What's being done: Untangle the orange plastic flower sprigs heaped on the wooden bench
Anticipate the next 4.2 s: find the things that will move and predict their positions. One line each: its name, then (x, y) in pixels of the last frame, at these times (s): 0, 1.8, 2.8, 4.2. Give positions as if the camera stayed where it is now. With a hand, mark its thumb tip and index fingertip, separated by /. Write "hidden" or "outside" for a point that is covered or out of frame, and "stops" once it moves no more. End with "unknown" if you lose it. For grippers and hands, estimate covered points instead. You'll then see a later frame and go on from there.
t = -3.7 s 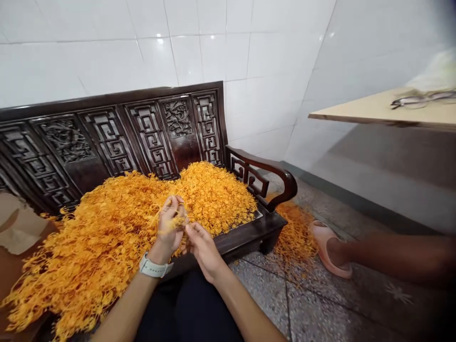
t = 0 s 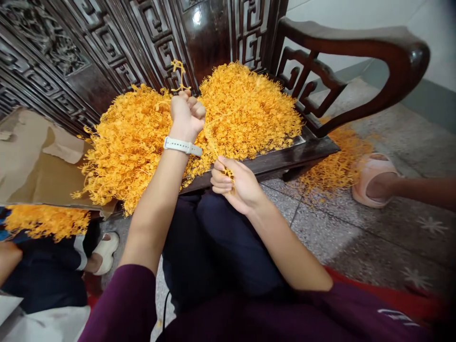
orange plastic flower sprig with long thin stem: (182, 87) (163, 112) (161, 107) hidden
left hand: (184, 92)/(183, 96) (164, 110)/(165, 114) (160, 106)/(165, 109) (142, 111)/(143, 113)
right hand: (216, 158)/(222, 171) (217, 92)/(207, 110) (208, 122)/(208, 129) (210, 97)/(208, 112)

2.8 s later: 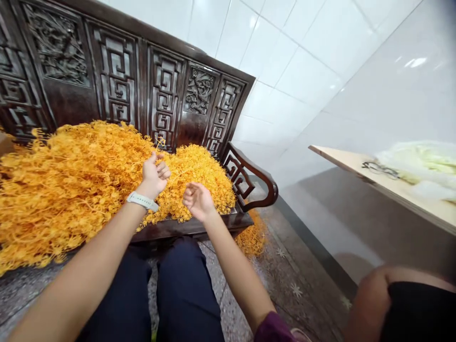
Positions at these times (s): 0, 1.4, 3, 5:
orange plastic flower sprig with long thin stem: (157, 152) hidden (146, 154) (168, 175)
left hand: (156, 150)/(160, 155) (136, 146)/(138, 149) (129, 151)/(125, 152) (159, 157)/(158, 158)
right hand: (189, 178)/(187, 182) (199, 165)/(194, 172) (223, 235)/(207, 230) (184, 212)/(190, 226)

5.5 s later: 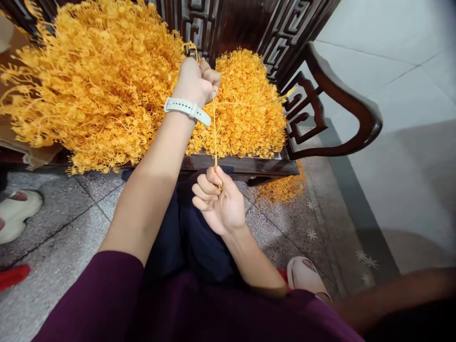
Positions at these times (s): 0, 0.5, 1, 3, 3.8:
orange plastic flower sprig with long thin stem: (205, 81) (187, 52) (204, 48) hidden hidden
left hand: (195, 52)/(191, 52) (155, 59)/(155, 57) (165, 55)/(165, 55) (176, 129)/(173, 127) (172, 121)/(170, 104)
right hand: (211, 170)/(218, 192) (181, 239)/(179, 239) (303, 37)/(272, 54) (246, 195)/(243, 198) (185, 104)/(185, 106)

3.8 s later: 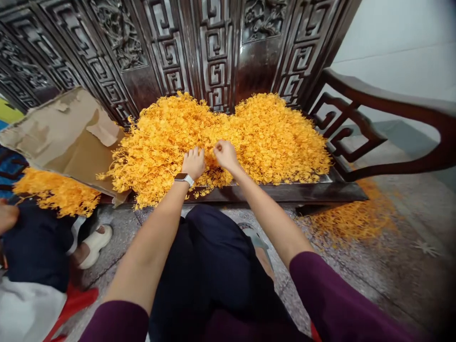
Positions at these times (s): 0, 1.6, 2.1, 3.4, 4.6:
branched orange plastic flower sprig: hidden (199, 73) (238, 160) (251, 202) (247, 180)
left hand: (205, 162)/(203, 150) (216, 109)/(231, 110) (240, 147)/(240, 157) (241, 188)/(235, 197) (232, 171)/(234, 175)
right hand: (215, 149)/(215, 150) (205, 49)/(212, 55) (249, 152)/(244, 151) (339, 114)/(338, 134) (287, 132)/(284, 138)

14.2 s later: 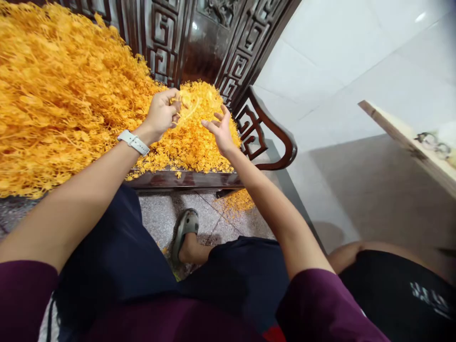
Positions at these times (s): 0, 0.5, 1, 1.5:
branched orange plastic flower sprig: (187, 106) (185, 113) (132, 62) (130, 66)
left hand: (191, 96)/(178, 107) (176, 108)/(174, 113) (134, 63)/(128, 65) (132, 69)/(121, 63)
right hand: (205, 119)/(216, 103) (205, 112)/(203, 114) (162, 239)/(164, 237) (177, 153)/(176, 150)

